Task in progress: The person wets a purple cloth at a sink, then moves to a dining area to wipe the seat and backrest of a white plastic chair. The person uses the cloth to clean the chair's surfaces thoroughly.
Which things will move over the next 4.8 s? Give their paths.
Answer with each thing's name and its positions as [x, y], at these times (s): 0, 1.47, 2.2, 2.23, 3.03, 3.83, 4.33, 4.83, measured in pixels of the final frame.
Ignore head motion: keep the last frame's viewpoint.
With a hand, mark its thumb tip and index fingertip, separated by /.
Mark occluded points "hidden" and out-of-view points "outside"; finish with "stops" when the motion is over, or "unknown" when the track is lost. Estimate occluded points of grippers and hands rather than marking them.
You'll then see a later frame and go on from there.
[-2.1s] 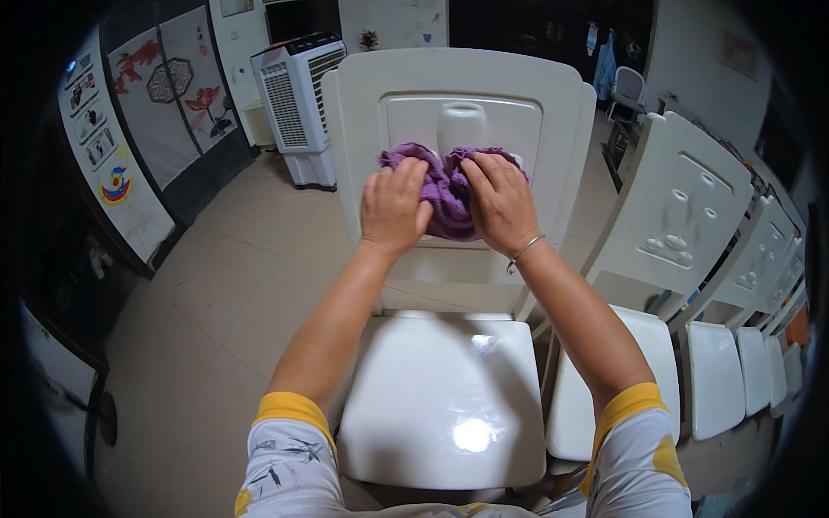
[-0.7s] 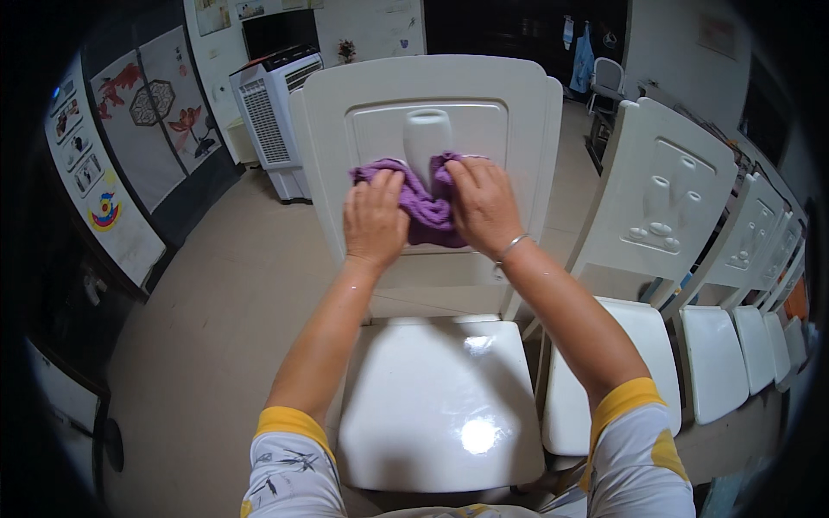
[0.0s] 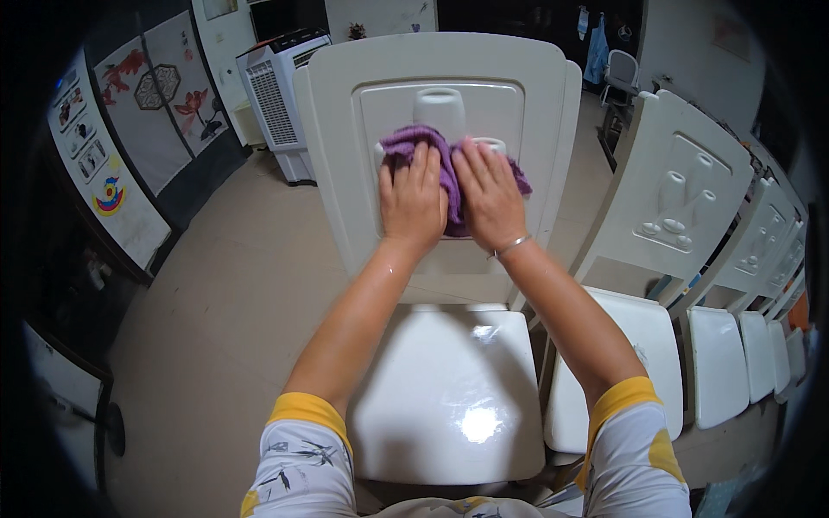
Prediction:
purple cloth: [448, 175] [411, 188] [410, 206] [411, 210] [383, 222] [383, 238] [386, 193] [382, 204]
left hand: [437, 194]/[432, 156] [405, 238]/[391, 197] [406, 249]/[398, 214] [407, 249]/[399, 215] [383, 263]/[371, 232] [375, 255]/[357, 223] [365, 182]/[313, 166] [361, 179]/[327, 163]
right hand: [468, 192]/[459, 159] [431, 230]/[417, 204] [423, 243]/[411, 213] [422, 245]/[411, 215] [400, 249]/[376, 227] [411, 259]/[400, 239] [421, 217]/[410, 192] [413, 227]/[401, 204]

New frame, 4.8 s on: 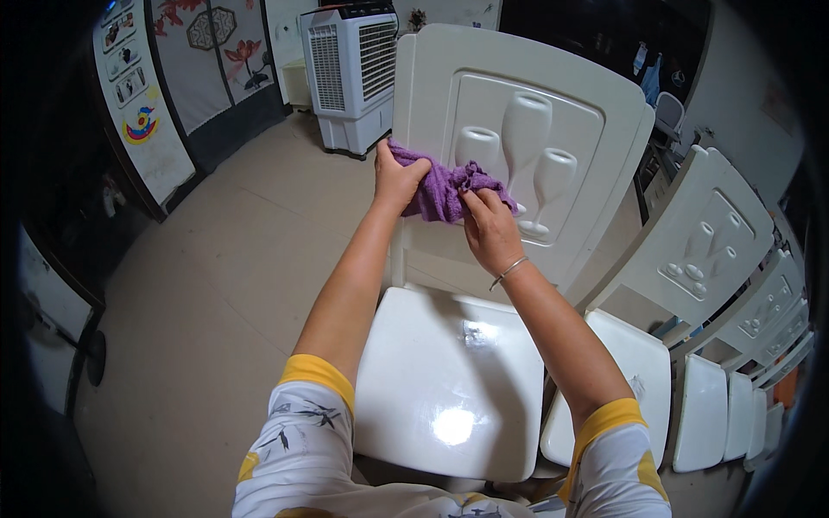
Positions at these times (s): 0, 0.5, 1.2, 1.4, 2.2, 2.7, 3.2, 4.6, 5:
purple cloth: [443, 189] [444, 194] [442, 193] [446, 193] [446, 131] [429, 216] [429, 170] [424, 251] [426, 220]
left hand: [426, 160]/[393, 136] [430, 165]/[397, 144] [426, 164]/[392, 145] [430, 165]/[392, 147] [410, 120]/[391, 93] [402, 195]/[395, 185] [403, 154]/[401, 142] [400, 229]/[398, 230] [411, 177]/[409, 179]
right hand: [470, 217]/[465, 193] [470, 220]/[466, 195] [470, 222]/[465, 196] [472, 221]/[467, 197] [464, 161]/[461, 124] [435, 241]/[432, 231] [454, 155]/[451, 153] [453, 248]/[453, 247] [447, 236]/[448, 230]

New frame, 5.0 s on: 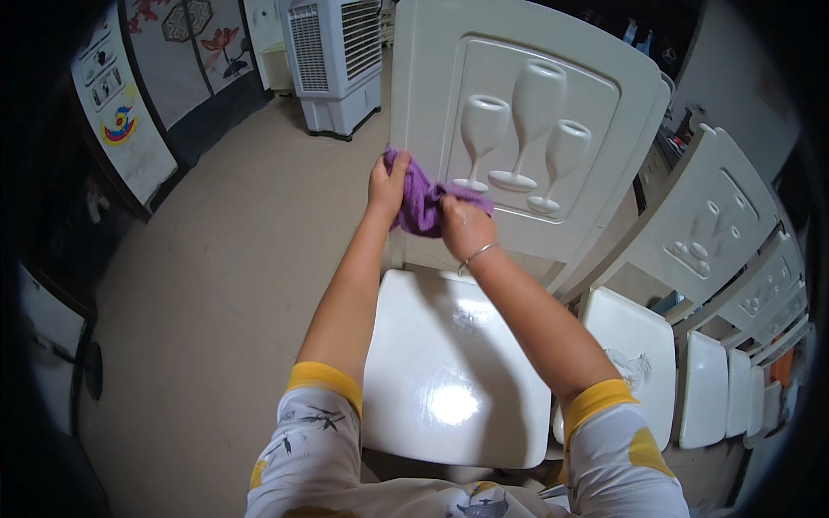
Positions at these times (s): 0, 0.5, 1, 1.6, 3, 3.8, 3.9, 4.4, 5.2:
purple cloth: [422, 199] [424, 186] [441, 193] [434, 202] [438, 198] [441, 200] [442, 203] [437, 198] [435, 205]
left hand: [404, 153]/[401, 156] [398, 168]/[397, 159] [411, 176]/[377, 157] [405, 153]/[394, 156] [410, 157]/[398, 171] [410, 156]/[401, 167] [412, 153]/[401, 157] [406, 154]/[397, 161] [399, 169]/[393, 169]
right hand: [446, 215]/[446, 209] [449, 181]/[453, 179] [478, 202]/[486, 198] [472, 207]/[481, 203] [480, 213]/[475, 185] [487, 213]/[482, 186] [486, 223]/[481, 196] [480, 200]/[469, 175] [483, 210]/[481, 199]

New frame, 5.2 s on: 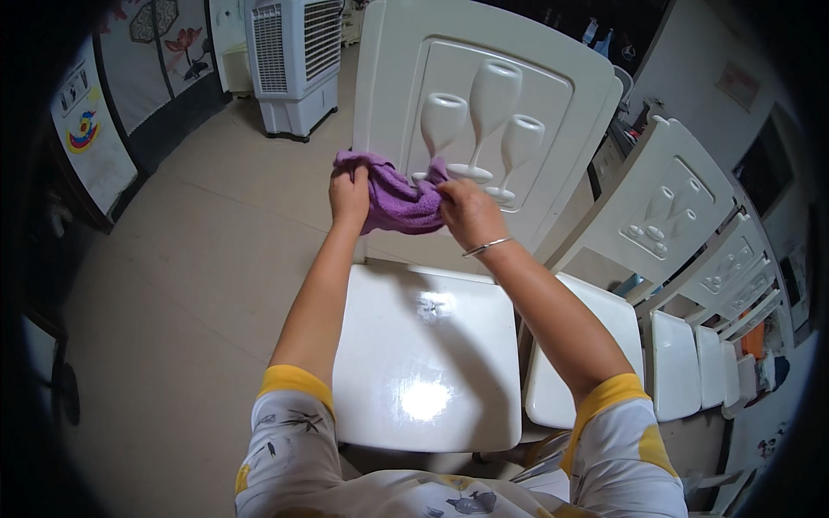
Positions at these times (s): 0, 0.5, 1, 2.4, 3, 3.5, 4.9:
purple cloth: [396, 199] [440, 252] [457, 268] [439, 221] [470, 221] [475, 145] [402, 180]
left hand: [361, 165]/[355, 166] [366, 208]/[372, 196] [379, 224]/[385, 206] [410, 224]/[413, 187] [433, 206]/[425, 191] [456, 170]/[460, 125] [394, 221]/[391, 191]
right hand: [443, 203]/[441, 192] [497, 204]/[476, 206] [504, 229]/[493, 240] [466, 220]/[469, 217] [519, 202]/[501, 194] [477, 177]/[481, 162] [418, 207]/[413, 192]

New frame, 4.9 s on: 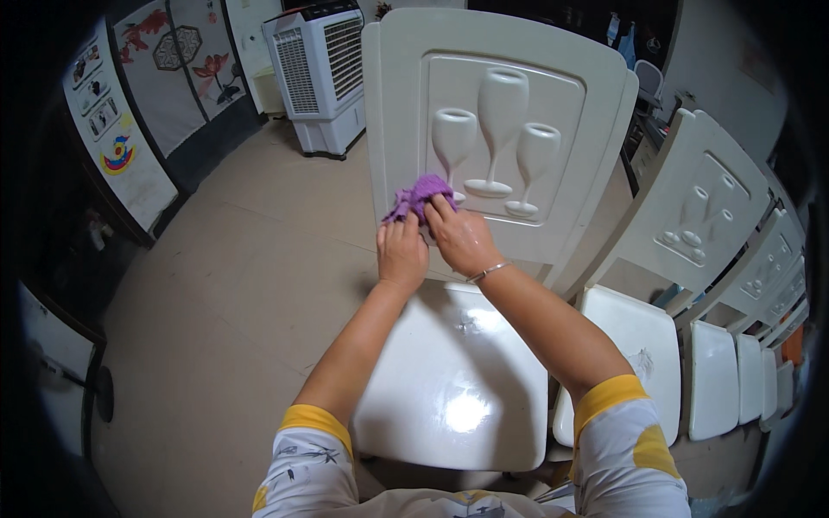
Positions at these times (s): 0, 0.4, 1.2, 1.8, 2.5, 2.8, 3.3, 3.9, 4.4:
purple cloth: [421, 199] [443, 188] [446, 202] [426, 228] [447, 193] [486, 222] [479, 209] [491, 225] [508, 154]
left hand: [417, 241]/[412, 211] [440, 224]/[434, 183] [438, 231]/[438, 186] [417, 256]/[412, 217] [444, 227]/[438, 182] [476, 251]/[477, 206] [460, 228]/[468, 184] [473, 247]/[483, 202] [489, 190]/[498, 142]
right hand: [438, 226]/[432, 211] [457, 224]/[455, 200] [455, 237]/[455, 211] [449, 254]/[446, 237] [462, 226]/[459, 205] [495, 242]/[497, 223] [489, 225]/[489, 204] [511, 228]/[506, 215] [513, 175]/[518, 160]

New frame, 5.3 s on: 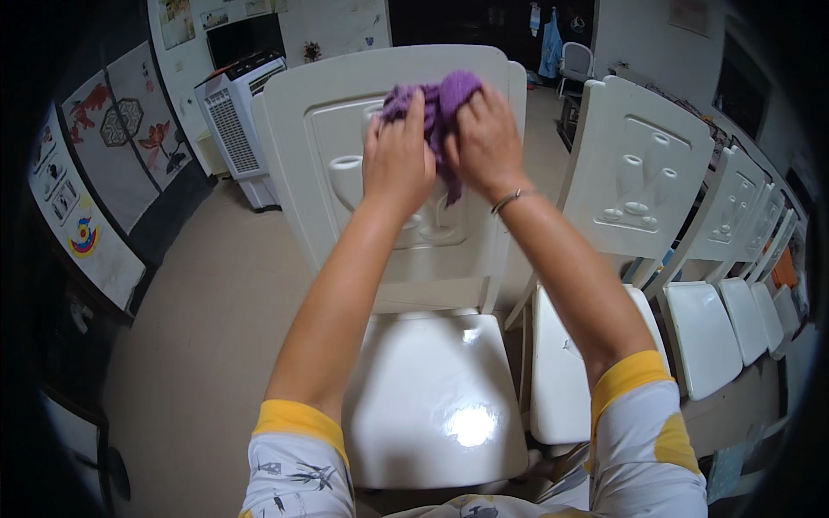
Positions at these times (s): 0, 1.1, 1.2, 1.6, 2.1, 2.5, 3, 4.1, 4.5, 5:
purple cloth: [437, 114] [490, 91] [490, 109] [468, 252] [439, 245] [440, 196] [441, 210] [453, 245] [440, 258] [374, 271]
left hand: [426, 152]/[420, 98] [480, 146]/[473, 91] [477, 166]/[475, 112] [456, 293]/[460, 250] [431, 279]/[432, 235] [434, 223]/[419, 175] [431, 239]/[422, 192] [431, 263]/[408, 220] [425, 294]/[420, 250] [362, 289]/[344, 250]
right hand: [454, 133]/[461, 110] [495, 113]/[504, 89] [497, 133]/[505, 109] [481, 266]/[480, 241] [452, 263]/[449, 239] [459, 204]/[467, 194] [458, 220]/[463, 211] [479, 222]/[477, 220] [458, 271]/[461, 245] [402, 276]/[401, 257]

